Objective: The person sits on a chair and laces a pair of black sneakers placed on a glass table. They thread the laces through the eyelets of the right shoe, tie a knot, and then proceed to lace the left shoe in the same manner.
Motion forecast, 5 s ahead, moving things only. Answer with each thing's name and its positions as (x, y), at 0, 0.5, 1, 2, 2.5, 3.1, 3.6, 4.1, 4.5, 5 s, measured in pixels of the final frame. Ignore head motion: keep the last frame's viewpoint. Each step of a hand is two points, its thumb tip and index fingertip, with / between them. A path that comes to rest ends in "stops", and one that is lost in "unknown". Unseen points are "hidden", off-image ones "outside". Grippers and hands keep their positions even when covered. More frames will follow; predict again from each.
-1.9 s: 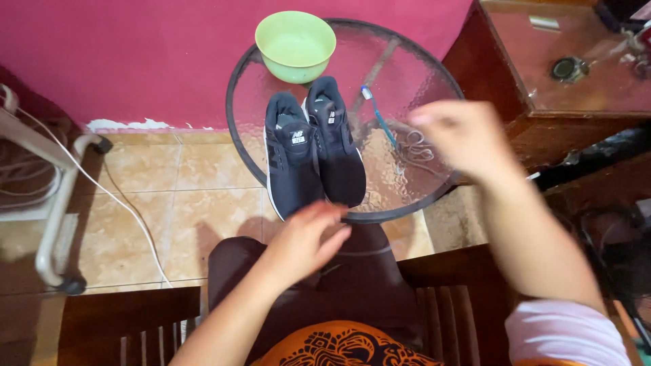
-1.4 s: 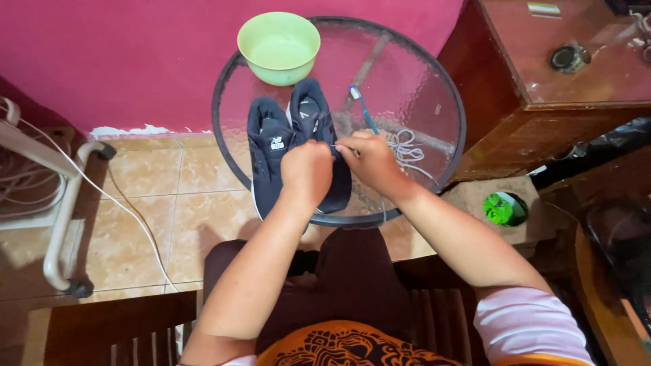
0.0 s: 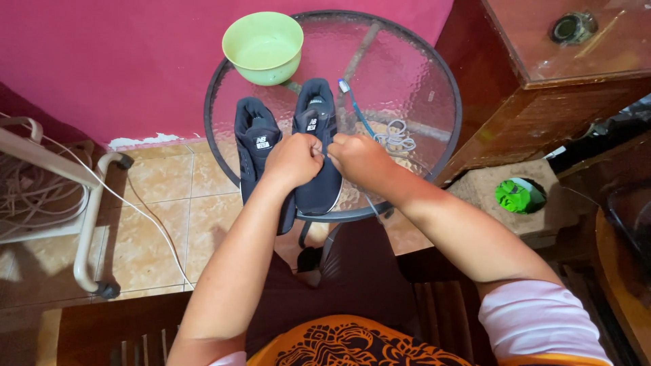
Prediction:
black sneaker: (317, 147) (315, 147) (314, 147) (310, 144) (320, 151) (354, 173) (348, 177) (348, 177) (346, 177) (344, 173)
gray shoelace: (358, 181) (359, 178) (358, 181) (357, 175) (335, 159) (301, 170) (342, 188) (365, 196) (358, 208) (344, 216)
left hand: (314, 157)/(321, 163) (319, 159)/(324, 153) (320, 158)/(323, 154) (317, 153)/(314, 160) (301, 180)/(299, 178) (168, 181)/(172, 181) (309, 231)/(303, 228) (345, 190)/(333, 169) (351, 193)/(335, 182) (324, 190)/(330, 180)
right hand: (334, 154)/(340, 158) (337, 149)/(330, 149) (334, 151)/(328, 152) (329, 156)/(323, 141) (343, 167)/(340, 158) (383, 180)/(375, 173) (361, 201)/(349, 171) (373, 156)/(367, 156) (352, 180)/(344, 176) (331, 190)/(333, 191)

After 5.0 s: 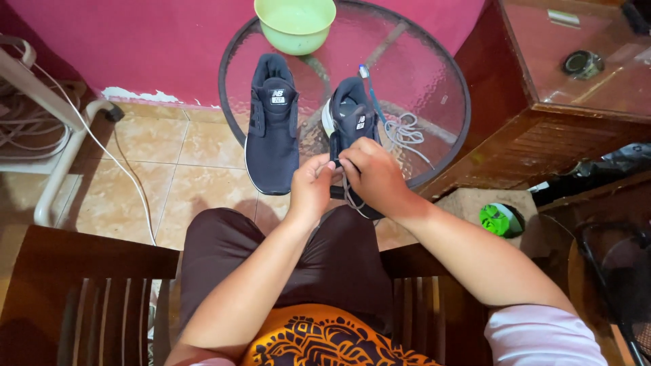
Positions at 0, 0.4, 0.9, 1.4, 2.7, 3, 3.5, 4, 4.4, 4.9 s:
black sneaker: (356, 145) (357, 145) (359, 148) (348, 144) (341, 144) (342, 142) (344, 142) (347, 144) stops
gray shoelace: (348, 188) (347, 187) (353, 189) (319, 140) (318, 141) (330, 142) (340, 145) (338, 146) (327, 148) (346, 149)
left hand: (331, 162)/(338, 154) (334, 164)/(342, 156) (329, 158)/(324, 163) (170, 134)/(167, 137) (99, 116)/(90, 120) (263, 146)/(267, 130) (322, 142)/(316, 140) (280, 133)/(302, 125) (211, 126)/(216, 121) (94, 151)/(96, 149)
right hand: (341, 158)/(342, 160) (345, 161)/(339, 162) (355, 163)/(346, 153) (375, 144)/(364, 139) (369, 163)/(367, 150) (360, 158)/(358, 150) (355, 156)/(356, 144) (358, 160)/(363, 154) (369, 165)/(368, 143) (466, 148)/(459, 138)

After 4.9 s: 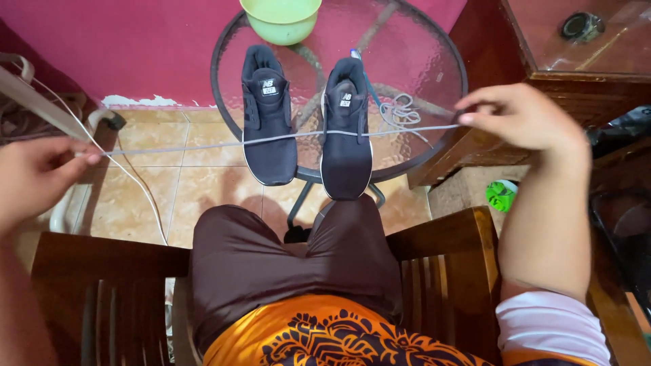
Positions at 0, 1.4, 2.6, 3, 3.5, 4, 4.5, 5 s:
left hand: (96, 154)/(98, 152) (59, 184)/(68, 171) (303, 136)/(310, 129) (312, 134)/(312, 135) (315, 133)/(321, 128) (313, 134)/(321, 117) (331, 135)/(322, 122) (320, 134)/(322, 127)
right hand: (463, 121)/(455, 112) outside (377, 126)/(369, 122) (380, 125)/(371, 123) (376, 128)/(368, 126) (376, 120)/(374, 118) (350, 124)/(347, 122) (335, 124)/(335, 126)

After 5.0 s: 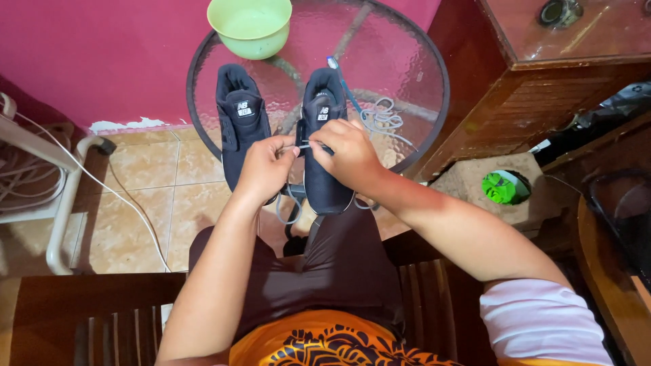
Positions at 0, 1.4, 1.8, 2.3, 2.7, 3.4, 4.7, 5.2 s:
black sneaker: (325, 142) (326, 142) (327, 143) (327, 143) (326, 143) (317, 122) (332, 142) (331, 141)
gray shoelace: (306, 147) (317, 144) (307, 141) (306, 141) (304, 144) (284, 152) (335, 144) (334, 144)
left hand: (298, 151)/(300, 144) (281, 134)/(280, 140) (129, 137)/(135, 140) (57, 205)/(52, 202) (83, 204)/(86, 212) (368, 140)/(371, 93) (337, 130)/(325, 141) (329, 136)/(326, 140)
right hand: (311, 141)/(312, 142) (327, 127)/(321, 126) (338, 128)/(332, 127) (349, 132)/(334, 128) (349, 134)/(334, 127) (350, 136)/(348, 146) (348, 133)/(343, 129) (348, 136)/(341, 129)

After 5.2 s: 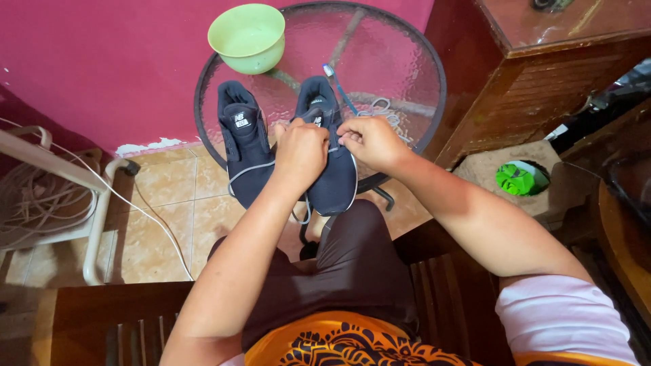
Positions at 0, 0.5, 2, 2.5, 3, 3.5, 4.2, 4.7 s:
gray shoelace: (332, 149) (333, 148) (321, 145) (313, 153) (304, 150) (301, 150) (301, 150) (307, 147)
left hand: (326, 143)/(324, 147) (325, 141)/(329, 140) (302, 160)/(285, 135) (307, 146)/(295, 137) (298, 146)/(296, 137) (295, 147)/(296, 137) (291, 140)/(297, 138) (292, 139)/(297, 139)
right hand: (344, 140)/(338, 135) (340, 139)/(335, 136) (585, 6)/(594, 12) (318, 107)/(310, 103) (302, 136)/(298, 133) (298, 138)/(301, 138) (295, 139)/(295, 141) (302, 137)/(292, 131)

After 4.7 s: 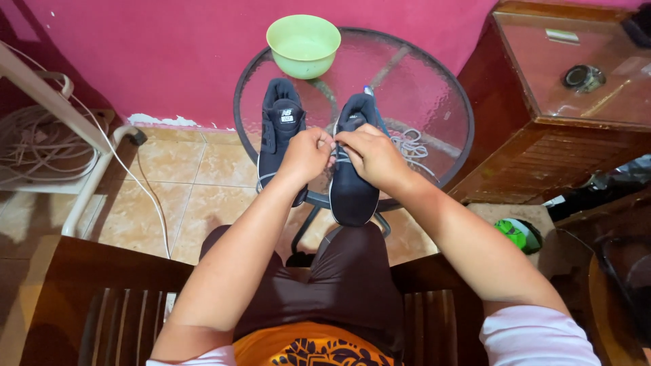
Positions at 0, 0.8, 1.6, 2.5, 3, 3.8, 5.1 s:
gray shoelace: (341, 156) (337, 154) (333, 155) (332, 154) (330, 169) (336, 165) (360, 162)
left hand: (330, 145)/(334, 147) (184, 136)/(183, 139) (171, 173)/(171, 179) (268, 188)/(266, 178) (281, 206)/(289, 197) (290, 209)/(293, 196) (362, 144)/(356, 146)
right hand: (343, 145)/(336, 137) (358, 145)/(348, 134) (361, 153)/(356, 147) (364, 148)/(354, 144) (299, 278)/(295, 240) (411, 179)/(409, 172) (377, 145)/(374, 139)

